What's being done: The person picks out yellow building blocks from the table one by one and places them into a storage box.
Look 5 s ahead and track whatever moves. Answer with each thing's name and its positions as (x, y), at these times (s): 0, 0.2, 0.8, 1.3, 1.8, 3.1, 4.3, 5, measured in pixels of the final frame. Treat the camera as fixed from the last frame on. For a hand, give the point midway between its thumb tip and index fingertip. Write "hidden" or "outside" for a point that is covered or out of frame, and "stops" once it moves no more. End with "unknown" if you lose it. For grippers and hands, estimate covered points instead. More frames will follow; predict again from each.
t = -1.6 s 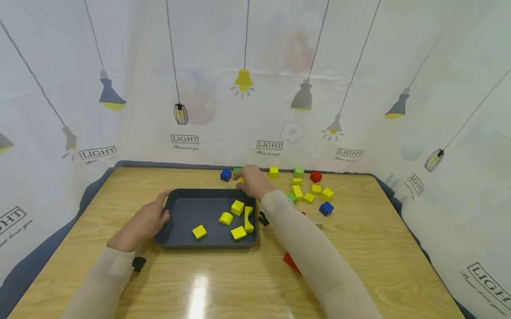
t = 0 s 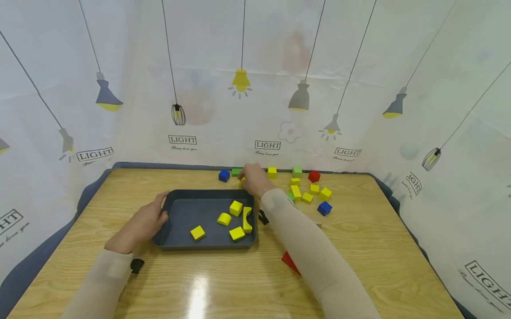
yellow cube block: (242, 183) (240, 182) (235, 179) (221, 185) (201, 202) (199, 213) stops
right hand: (241, 179) (241, 178) (234, 177) (221, 184) (202, 201) (223, 183) (253, 178) (255, 178)

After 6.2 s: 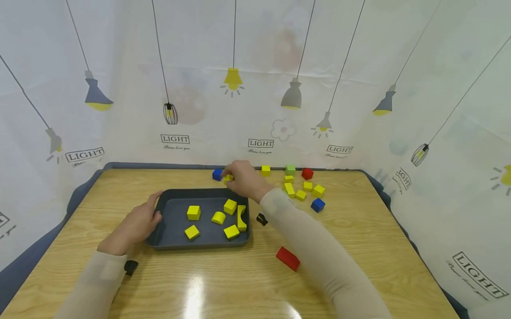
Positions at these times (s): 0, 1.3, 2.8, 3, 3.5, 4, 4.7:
small yellow block: (228, 178) (210, 233) stops
right hand: (226, 179) (208, 229) (232, 181) (243, 175) (256, 172) (262, 174) (261, 175)

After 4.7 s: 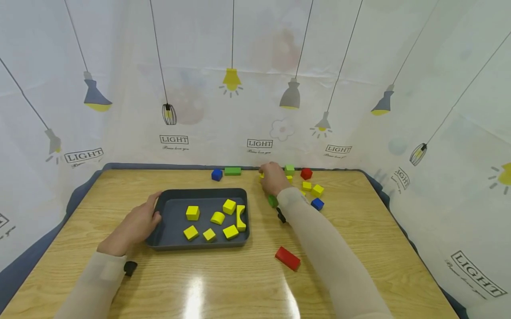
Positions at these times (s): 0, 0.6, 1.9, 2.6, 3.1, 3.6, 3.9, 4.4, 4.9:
yellow cube block: (261, 175) (254, 173) (203, 200) stops
right hand: (261, 175) (251, 174) (203, 198) (204, 200) (214, 184) (248, 173) (266, 173) (280, 176) (281, 177)

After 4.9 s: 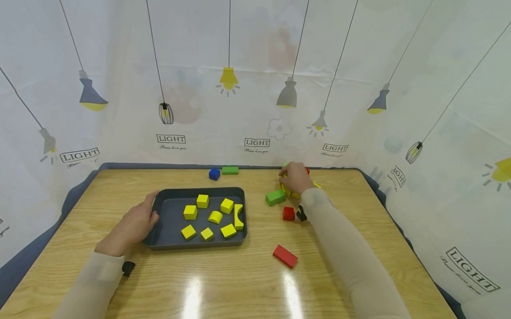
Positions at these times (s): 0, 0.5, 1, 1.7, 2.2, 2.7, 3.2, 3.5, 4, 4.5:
small narrow yellow block: (283, 176) (282, 175) (267, 175) (239, 180) (217, 190) (217, 196) (217, 201) stops
right hand: (279, 176) (277, 174) (263, 175) (234, 181) (215, 193) (214, 198) (216, 196) (219, 192) (237, 184) (259, 183)

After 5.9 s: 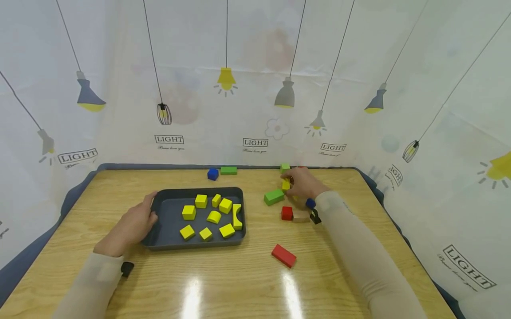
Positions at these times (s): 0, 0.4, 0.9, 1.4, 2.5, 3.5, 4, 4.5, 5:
long yellow rectangular block: (286, 185) (284, 182) (267, 181) (238, 192) (201, 216) stops
right hand: (282, 184) (280, 180) (264, 180) (237, 191) (201, 212) (236, 193) (276, 181) (305, 183) (308, 185)

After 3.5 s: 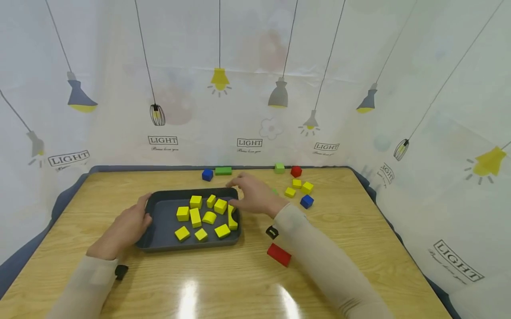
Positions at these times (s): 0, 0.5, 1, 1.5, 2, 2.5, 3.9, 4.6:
yellow square block: (307, 188) (307, 188) (307, 188) (307, 185) (303, 183) (290, 185) (224, 209) (221, 217)
right hand: (231, 194) (270, 181) (299, 182) (302, 184) (300, 181) (285, 183) (223, 207) (218, 214)

